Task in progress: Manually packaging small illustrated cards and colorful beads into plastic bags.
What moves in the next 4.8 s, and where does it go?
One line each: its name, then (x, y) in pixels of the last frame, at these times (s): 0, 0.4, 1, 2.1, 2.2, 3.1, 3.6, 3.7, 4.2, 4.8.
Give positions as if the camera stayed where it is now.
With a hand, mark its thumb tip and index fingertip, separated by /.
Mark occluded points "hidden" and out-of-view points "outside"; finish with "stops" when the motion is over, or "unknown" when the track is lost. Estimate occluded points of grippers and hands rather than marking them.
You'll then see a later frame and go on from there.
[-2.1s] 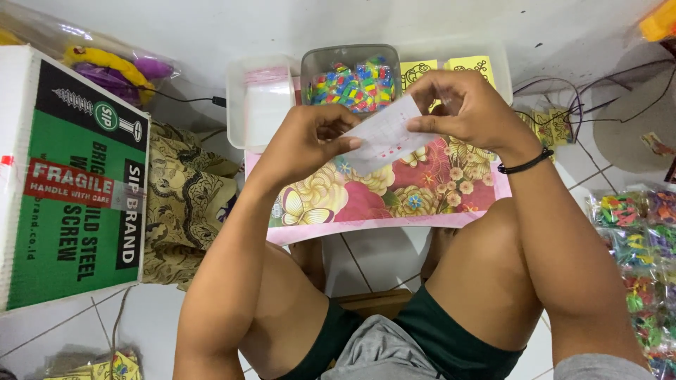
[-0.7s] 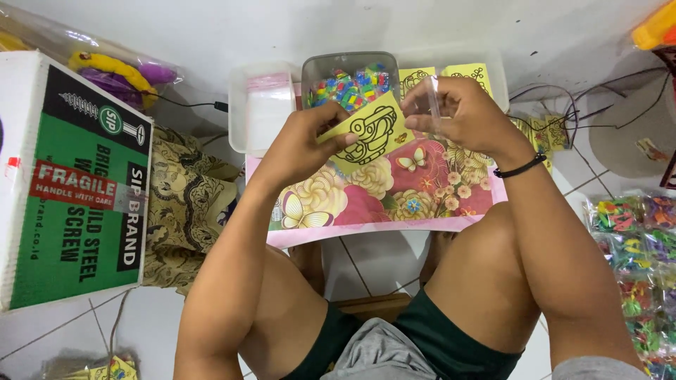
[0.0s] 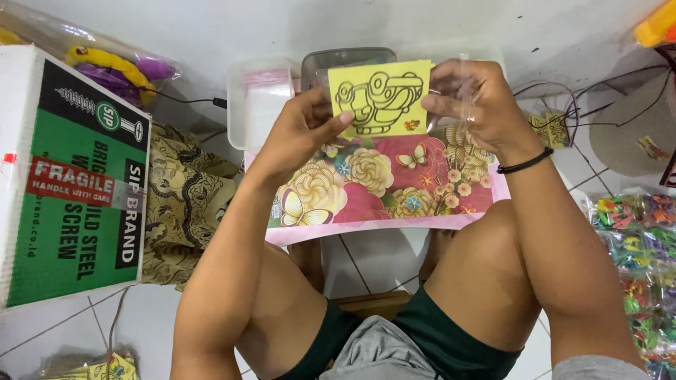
yellow card with car drawing: (380, 99) (371, 105) (303, 74) (303, 92) (303, 93) (307, 92) (316, 97) (319, 99) (347, 108) (359, 109)
clear plastic bag: (399, 97) (395, 102) (321, 68) (322, 88) (321, 90) (326, 87) (336, 94) (340, 96) (370, 102) (382, 102)
strip of colorful beads: hidden hidden hidden hidden hidden (422, 56) (423, 72) (420, 75) (394, 96) (385, 99)
left hand: (349, 119)/(354, 101) (349, 109)/(351, 93) (283, 82)/(280, 72) (285, 94)/(284, 84) (285, 95)/(285, 85) (288, 93)/(287, 86) (297, 96)/(298, 89) (299, 98)/(301, 86) (327, 111)/(332, 95) (340, 115)/(344, 97)
right hand: (427, 107)/(426, 87) (418, 112)/(418, 93) (406, 82)/(401, 69) (337, 118)/(332, 101) (344, 120)/(348, 82) (432, 59)/(434, 43) (437, 71)/(433, 57) (434, 74)/(428, 59) (411, 99)/(420, 71) (395, 101)/(423, 70)

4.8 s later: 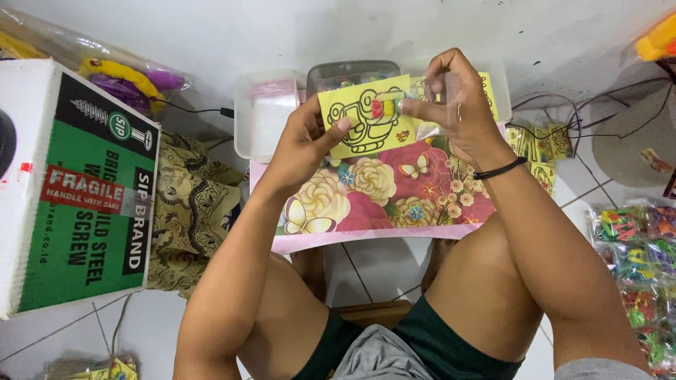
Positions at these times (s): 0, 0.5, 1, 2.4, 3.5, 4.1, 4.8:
yellow card with car drawing: (368, 117) (385, 130) (377, 130) (378, 130) (290, 85) (290, 97) (302, 102)
clear plastic bag: (391, 111) (404, 132) (398, 130) (396, 131) (302, 81) (303, 94) (313, 100)
strip of colorful beads: (393, 108) (374, 123) (366, 120) (364, 121) (274, 85) (275, 93) (287, 97)
left hand: (349, 123)/(353, 106) (363, 128)/(367, 117) (355, 124)/(360, 114) (352, 124)/(355, 110) (270, 89)/(273, 82) (271, 100)/(271, 91) (284, 102)/(282, 96)
right hand: (403, 110)/(431, 80) (386, 125)/(397, 123) (392, 122)/(401, 122) (384, 124)/(398, 126) (387, 118)/(390, 114) (339, 165)/(321, 150) (331, 168)/(317, 160)

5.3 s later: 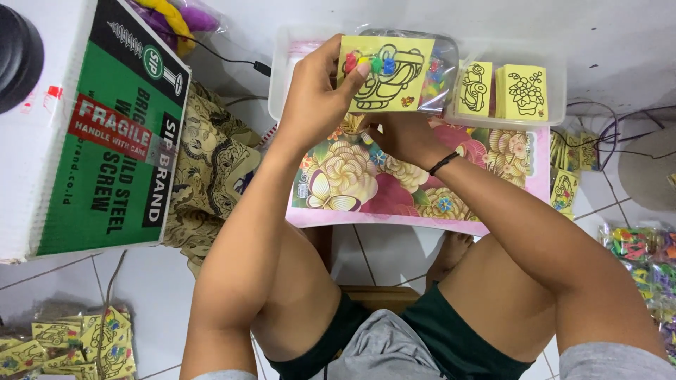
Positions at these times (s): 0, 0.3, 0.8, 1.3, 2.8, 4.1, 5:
yellow card with car drawing: (383, 74) (385, 74) (385, 66) (409, 83) (424, 103) (418, 98) (417, 92)
clear plastic bag: (396, 74) (398, 74) (402, 65) (428, 82) (443, 103) (443, 96) (442, 91)
strip of colorful beads: (370, 64) (372, 65) (371, 58) (394, 73) (412, 93) (405, 89) (402, 84)
thin wooden stick: hidden hidden (489, 59) (482, 75) (453, 103) hidden hidden
left hand: (365, 69)/(364, 64) (366, 69)/(369, 61) (367, 62)/(369, 53) (388, 77)/(393, 65) (416, 111)/(410, 89) (410, 108)/(405, 86) (407, 101)/(404, 81)
right hand: (373, 132)/(367, 133) (382, 105)/(376, 92) (513, 61)/(517, 49) (507, 76)/(512, 65) (456, 115)/(459, 111) (526, 74)/(491, 87) (522, 70)/(490, 73)

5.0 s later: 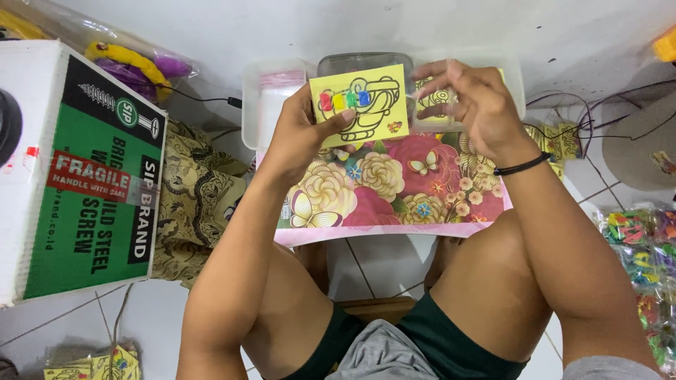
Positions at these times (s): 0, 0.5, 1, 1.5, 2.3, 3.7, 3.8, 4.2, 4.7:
yellow card with car drawing: (360, 106) (361, 106) (364, 108) (366, 110) (366, 111) (349, 90) (350, 89) (372, 86) (393, 108)
clear plastic bag: (383, 101) (386, 102) (387, 104) (389, 107) (388, 109) (368, 83) (369, 82) (391, 75) (398, 85)
strip of colorful beads: (345, 100) (348, 100) (349, 102) (353, 103) (353, 104) (333, 89) (334, 89) (354, 93) (383, 124)
left hand: (352, 115)/(348, 97) (355, 114)/(347, 96) (356, 115)/(349, 97) (358, 116)/(352, 100) (358, 117)/(352, 99) (340, 101)/(333, 86) (342, 102)/(334, 86) (362, 109)/(353, 100) (357, 127)/(354, 103)
right hand: (450, 73)/(426, 79) (431, 88)/(403, 104) (431, 99)/(402, 107) (416, 112)/(392, 109) (417, 124)/(391, 113) (411, 140)/(401, 113) (393, 169)/(376, 144) (402, 96)/(398, 95) (421, 87)/(428, 106)

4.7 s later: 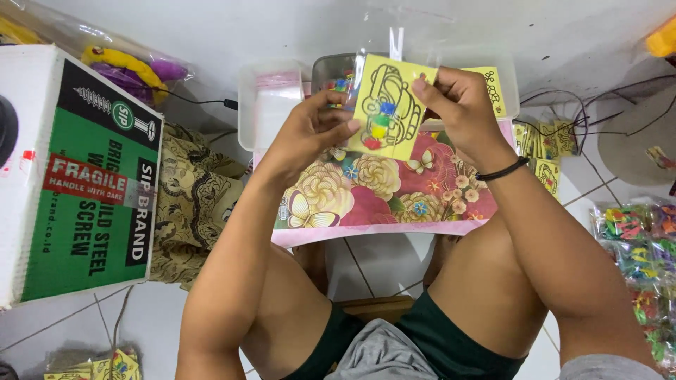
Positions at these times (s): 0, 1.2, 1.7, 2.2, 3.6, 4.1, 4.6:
yellow card with car drawing: (390, 108) (376, 117) (373, 112) (370, 115) (373, 126) stops
clear plastic bag: (395, 85) (374, 95) (369, 90) (368, 91) (374, 104) stops
strip of colorful beads: (380, 125) (371, 136) (369, 131) (369, 136) (366, 142) stops
left hand: (354, 127)/(352, 104) (351, 117)/(351, 122) (349, 110)/(355, 113) (350, 114)/(358, 113) (353, 118)/(356, 123) (353, 124)/(359, 123) (351, 118)/(355, 125)
right hand: (418, 86)/(425, 106) (400, 105)/(408, 120) (401, 118)/(406, 114) (398, 123)/(405, 118) (406, 108)/(407, 112) stops

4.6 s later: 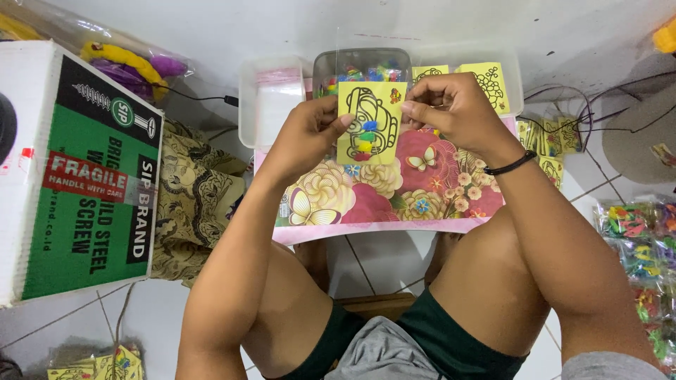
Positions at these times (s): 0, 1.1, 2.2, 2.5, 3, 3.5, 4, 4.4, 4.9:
yellow card with car drawing: (370, 123) (370, 145) (374, 141) (374, 123) (368, 116) (376, 115) (375, 121) stops
clear plastic bag: (372, 101) (381, 131) (385, 131) (389, 114) (386, 108) (394, 108) (392, 115) stops
strip of colorful beads: (365, 140) (359, 161) (359, 153) (362, 134) (356, 122) (363, 122) (363, 127) (355, 116) (356, 117)
left hand: (352, 114)/(356, 121) (355, 140)/(351, 139) (358, 126)/(361, 113) (364, 141)/(356, 97) (355, 130)/(354, 93) (356, 129)/(355, 93) (361, 131)/(360, 95) stops
right hand: (406, 109)/(406, 108) (407, 121)/(397, 119) (399, 133)/(393, 129) (406, 115)/(402, 108) (402, 119)/(401, 110) (422, 84)/(394, 116) (401, 116)/(397, 134) (400, 119)/(391, 126) (401, 129)/(386, 124)

